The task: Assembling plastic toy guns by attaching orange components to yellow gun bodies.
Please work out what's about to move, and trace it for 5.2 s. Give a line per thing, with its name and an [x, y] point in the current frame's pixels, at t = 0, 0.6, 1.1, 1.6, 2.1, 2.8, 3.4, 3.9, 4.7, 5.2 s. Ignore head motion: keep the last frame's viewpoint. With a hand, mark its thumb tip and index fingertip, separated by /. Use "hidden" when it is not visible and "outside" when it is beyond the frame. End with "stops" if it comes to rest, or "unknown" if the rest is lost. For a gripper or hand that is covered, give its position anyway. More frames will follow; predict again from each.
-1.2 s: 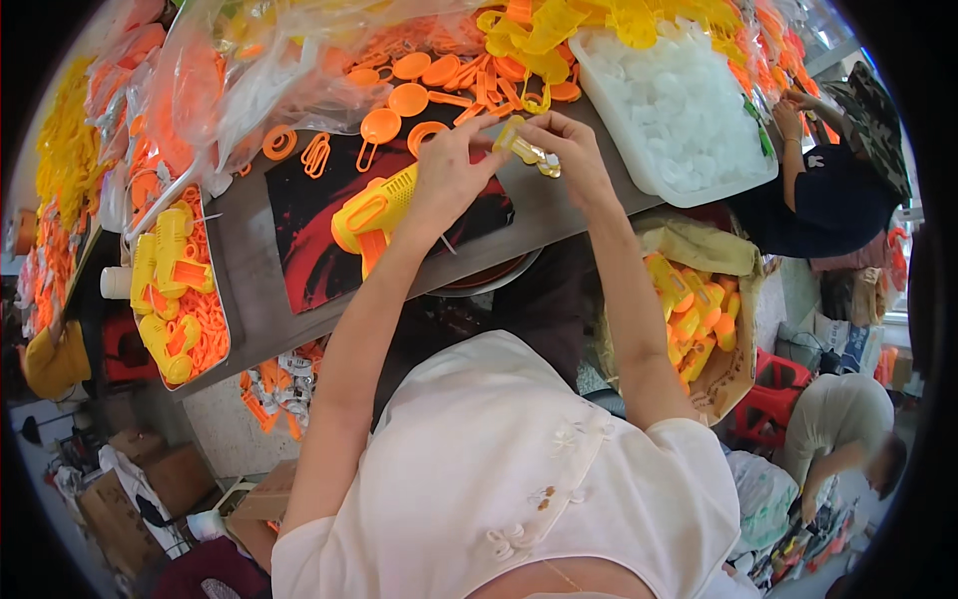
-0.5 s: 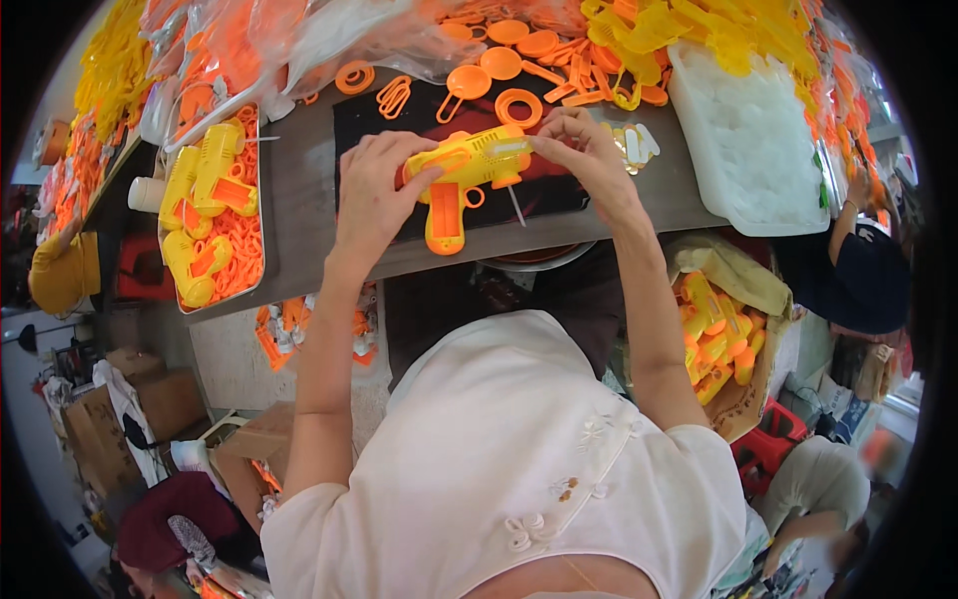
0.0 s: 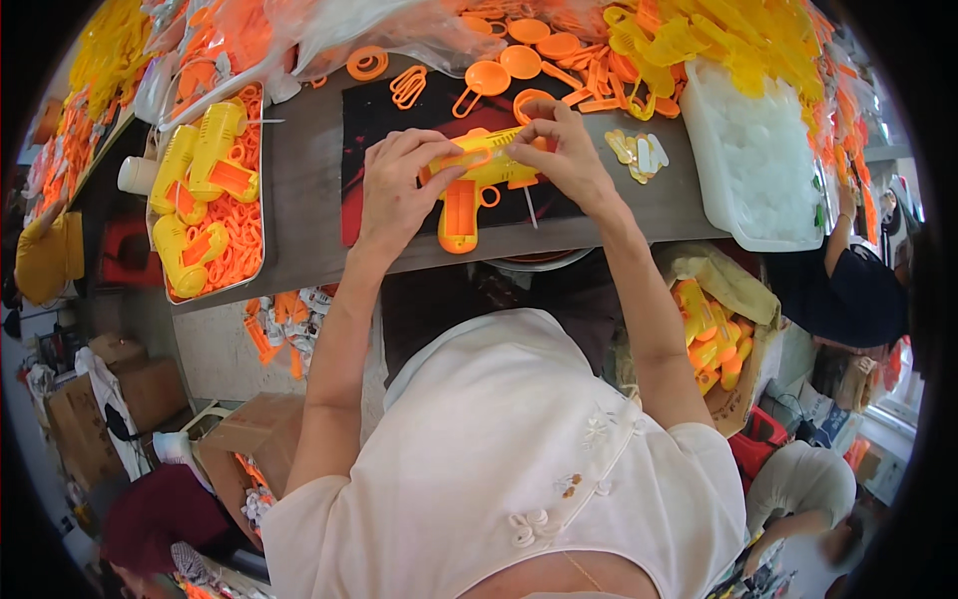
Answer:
left hand: [457, 173]/[452, 155] [458, 180]/[457, 153] [453, 179]/[451, 151] [457, 179]/[453, 153] [459, 177]/[452, 152] [455, 183]/[462, 163] [452, 189]/[464, 161] [425, 182]/[426, 147] [446, 171]/[444, 128] [448, 156]/[441, 140]
right hand: [510, 152]/[522, 149] [502, 174]/[473, 159] [506, 169]/[487, 145] [509, 167]/[477, 156] [504, 176]/[472, 153] [510, 174]/[488, 148] [482, 156]/[484, 136] [498, 185]/[476, 129] [478, 109]/[477, 106] [453, 152]/[454, 144]

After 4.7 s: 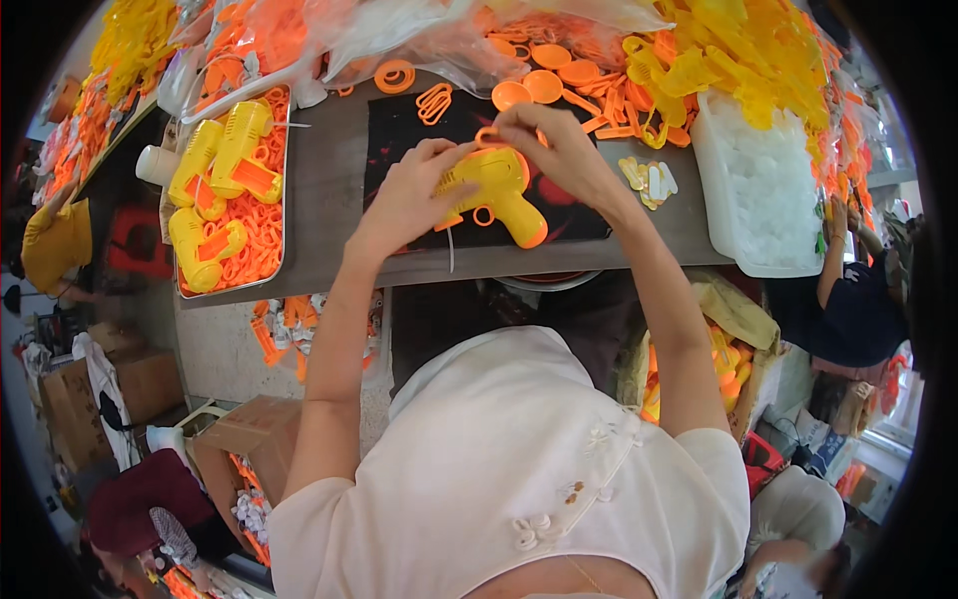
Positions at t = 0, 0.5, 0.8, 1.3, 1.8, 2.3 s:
yellow and orange toy gun: [489, 180] [480, 196] [484, 180] [487, 177] [518, 184] [509, 178]
small oblong label sticker: hidden hidden hidden hidden [575, 153] [539, 166]
left hand: [469, 187]/[468, 146] [472, 173]/[464, 157] [467, 177]/[457, 158] [474, 174]/[464, 153] [569, 166]/[566, 135] [512, 174]/[510, 148]
right hand: [504, 129]/[503, 127] [477, 169]/[478, 162] [546, 159]/[544, 145] [621, 164]/[629, 158] [590, 150]/[592, 140] [561, 161]/[562, 163]

